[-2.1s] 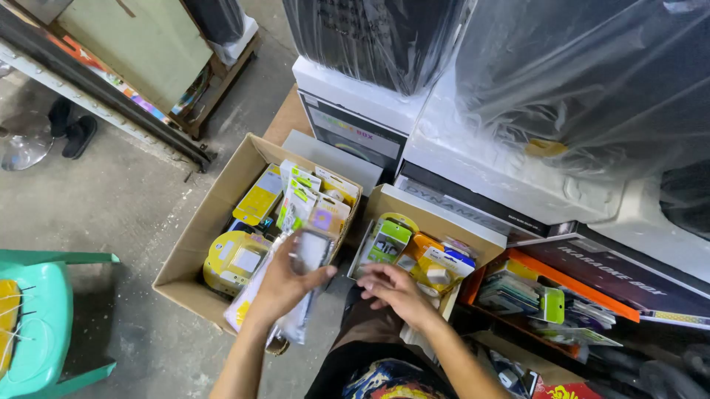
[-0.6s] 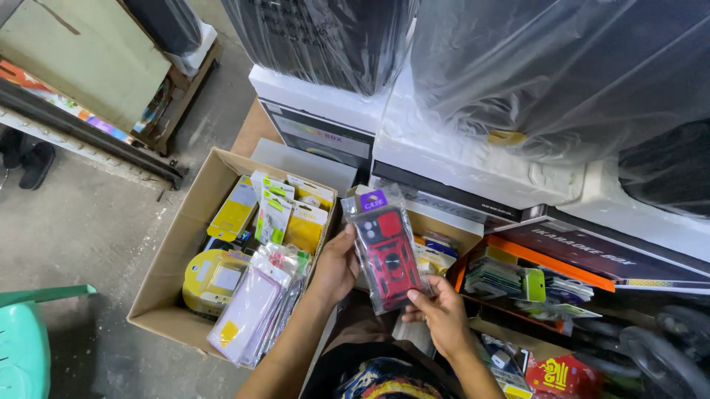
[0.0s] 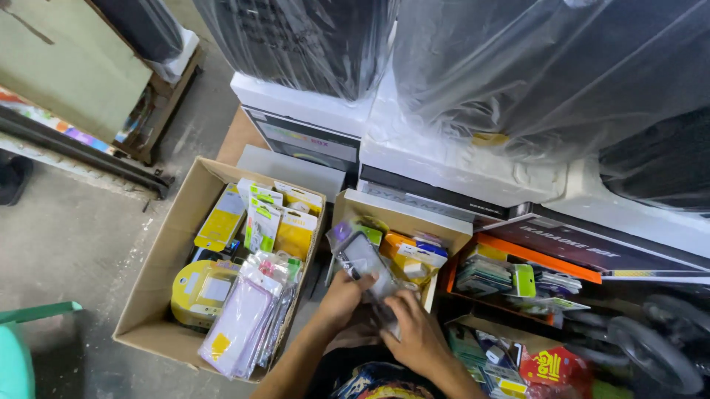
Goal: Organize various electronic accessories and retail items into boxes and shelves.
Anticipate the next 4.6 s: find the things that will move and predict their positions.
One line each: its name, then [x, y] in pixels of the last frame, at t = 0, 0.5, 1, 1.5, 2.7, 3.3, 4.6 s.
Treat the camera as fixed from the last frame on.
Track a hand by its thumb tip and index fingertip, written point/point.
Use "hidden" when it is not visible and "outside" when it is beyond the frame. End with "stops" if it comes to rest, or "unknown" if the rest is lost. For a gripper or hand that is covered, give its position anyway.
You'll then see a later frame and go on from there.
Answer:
red phone case in clear bag: [366, 269] [413, 275] [417, 279] [415, 280] [427, 274] [418, 276] [418, 277]
bagged lilac phone case with yellow sticker: [238, 318] [238, 318] [238, 318] [238, 318] [238, 318] [238, 318] [256, 308]
small cardboard box with white flap: [399, 249] [399, 249] [399, 249] [399, 249] [399, 249] [399, 249] [376, 254]
left hand: [375, 275]/[379, 269] [400, 281]/[405, 270] [378, 277]/[376, 263] [384, 307]/[383, 296] [348, 304]/[351, 294] [346, 329]/[351, 313] [274, 320]/[244, 284]
right hand: [383, 332]/[387, 301] [427, 279]/[426, 266] [432, 273]/[431, 263] [430, 275]/[432, 263] [446, 272]/[462, 257] [421, 275]/[430, 256] [396, 237]/[399, 219]

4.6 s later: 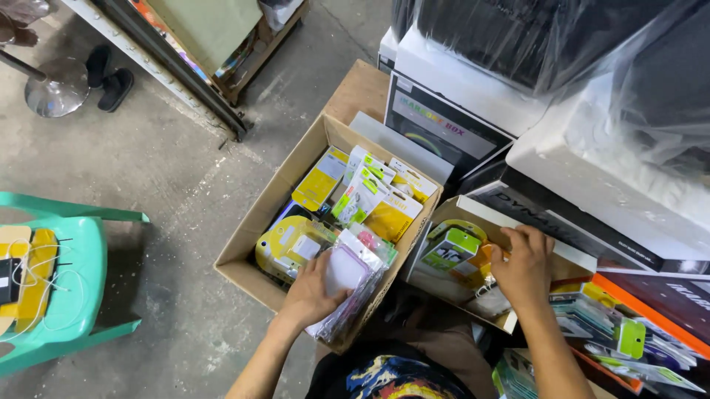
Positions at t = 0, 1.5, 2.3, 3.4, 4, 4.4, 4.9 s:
bagged lilac phone case with yellow sticker: [343, 277] [334, 290] stops
rounded yellow charger blister packs: [292, 247] [292, 247] [288, 233] [306, 243] stops
left hand: [350, 293]/[326, 249] [355, 288]/[338, 238] [335, 238]/[338, 212] [332, 240]/[334, 228] [331, 248]/[334, 229] [329, 243]/[336, 229] [323, 249]/[322, 235]
right hand: [495, 248]/[503, 231] [370, 292]/[382, 246] [352, 290]/[362, 248] [355, 288]/[365, 248] stops

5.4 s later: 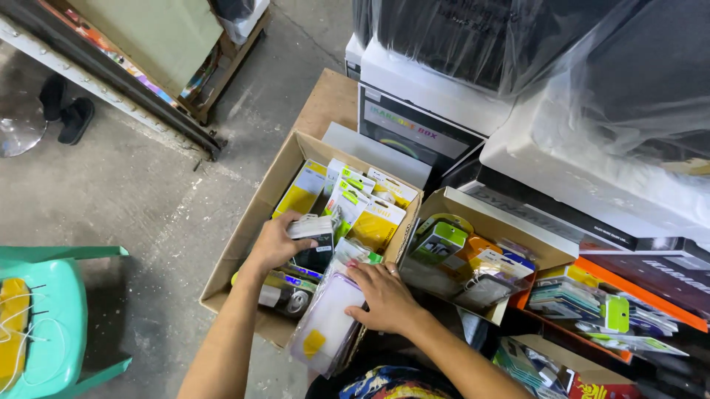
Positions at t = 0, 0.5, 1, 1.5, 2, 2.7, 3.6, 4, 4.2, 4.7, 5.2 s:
stack of dark flat retail packs: [312, 241] [338, 219] [466, 254] [433, 273] [433, 256] stops
rounded yellow charger blister packs: [280, 290] [280, 290] [280, 290] [280, 290] [280, 290] [280, 290] [280, 290] [280, 290] [280, 290] [289, 277] [278, 275]
left hand: [315, 247]/[306, 224] [339, 235]/[324, 193] [459, 270]/[452, 218] [427, 281]/[415, 253] [422, 269]/[405, 238] [425, 262]/[416, 232] [341, 264]/[339, 251] [277, 247]/[267, 235] [283, 246]/[274, 238] [276, 245]/[270, 247] [307, 242]/[305, 244]
right hand: [348, 312]/[350, 268] [371, 265]/[386, 216] [463, 276]/[478, 241] [438, 284]/[446, 263] [434, 278]/[453, 257] [434, 280]/[427, 266] [444, 299]/[453, 283] [414, 315]/[416, 304] [413, 320]/[414, 313] stops

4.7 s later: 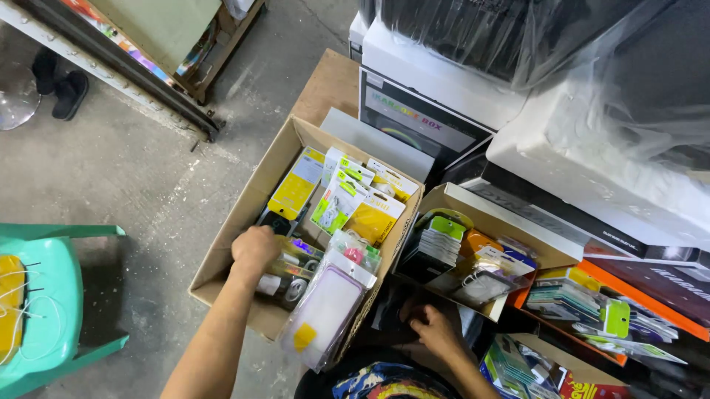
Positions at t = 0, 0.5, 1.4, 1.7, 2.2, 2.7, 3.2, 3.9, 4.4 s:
rounded yellow charger blister packs: [285, 274] [275, 266] [284, 269] [286, 269] [308, 255] [304, 265] stops
black privacy screen protector pack: [273, 225] [273, 225] [273, 225] [273, 225] [273, 225] [260, 243] [255, 246] [265, 252] [255, 259]
left hand: [274, 237]/[268, 239] [305, 234]/[303, 236] [273, 258]/[255, 235] [270, 276]/[268, 249] [320, 272]/[323, 257] [256, 250]/[255, 252] [245, 243]/[248, 244] [273, 272]/[240, 253] [301, 250]/[293, 217]

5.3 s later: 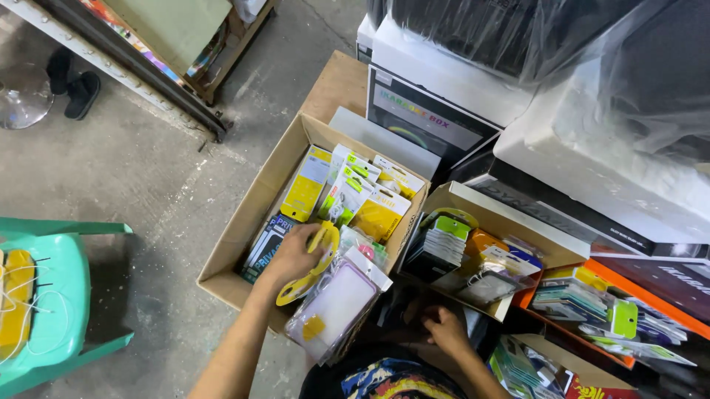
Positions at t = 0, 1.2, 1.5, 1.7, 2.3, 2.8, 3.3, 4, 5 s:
red phone case in clear bag: [489, 287] [489, 287] [489, 287] [489, 287] [489, 287] [489, 287] [489, 287] [489, 287] [497, 270]
bagged lilac phone case with yellow sticker: [337, 303] [280, 274] [308, 288] [339, 300] [342, 296] [336, 309] [346, 292] stops
rounded yellow charger blister packs: [312, 263] [327, 249] stops
small white and green product box: [339, 158] [339, 158] [339, 158] [339, 158] [339, 158] [339, 158] [348, 157] [324, 144] [516, 314]
left hand: [323, 251]/[318, 227] [277, 252]/[279, 238] [305, 259]/[306, 244] [339, 280]/[327, 251] [368, 299]/[338, 249] [376, 298]/[367, 259] [353, 175]/[334, 153] [298, 157]/[306, 134] [503, 274]/[511, 264]
right hand: [423, 319]/[425, 311] [426, 317]/[426, 310] [426, 317]/[427, 310] [426, 318]/[428, 310] [415, 318]/[415, 309] [391, 314]/[392, 302] [397, 326]/[400, 312] [402, 325]/[405, 316] [521, 327]/[531, 307]

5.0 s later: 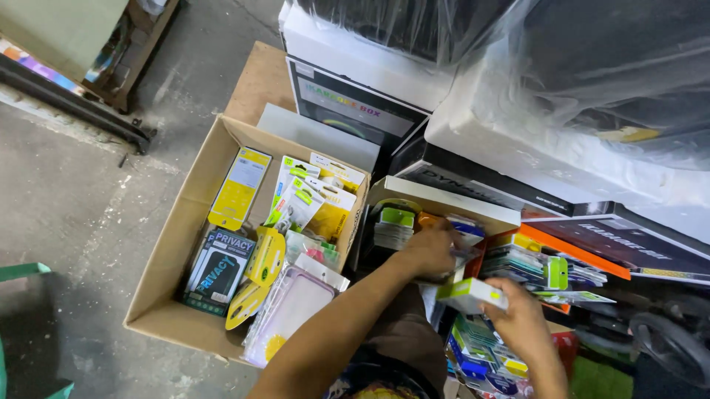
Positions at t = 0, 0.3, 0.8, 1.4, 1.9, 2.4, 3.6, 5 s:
red phone case in clear bag: [453, 251] [454, 246] [426, 265] [444, 250] [450, 244] [449, 242] hidden hidden
stack of bagged phone cases: [291, 310] [291, 310] [291, 310] [291, 310] [291, 310] [291, 310] [304, 317] [295, 260]
bagged lilac phone case with yellow sticker: [297, 310] [297, 310] [297, 310] [297, 310] [297, 310] [297, 310] [303, 321] [295, 346]
small white and green product box: [472, 296] [467, 308] [470, 304] [467, 286] [456, 269] [454, 267] [463, 281] [463, 281]
small cardboard box with white flap: [435, 231] [435, 231] [435, 231] [435, 231] [435, 231] [435, 231] [435, 231] [424, 257]
left hand: [457, 256]/[464, 244] [445, 274]/[458, 257] [442, 293]/[458, 257] [429, 255]/[426, 254] [426, 249]/[424, 251] [427, 249]/[424, 249] [319, 254]/[315, 235] [385, 212]/[389, 202]
right hand: [480, 305]/[487, 283] [473, 318]/[482, 299] [467, 315]/[476, 297] [471, 294]/[477, 276] [462, 275]/[464, 255] [464, 270]/[464, 253] [409, 286]/[415, 268] [430, 299]/[426, 297]

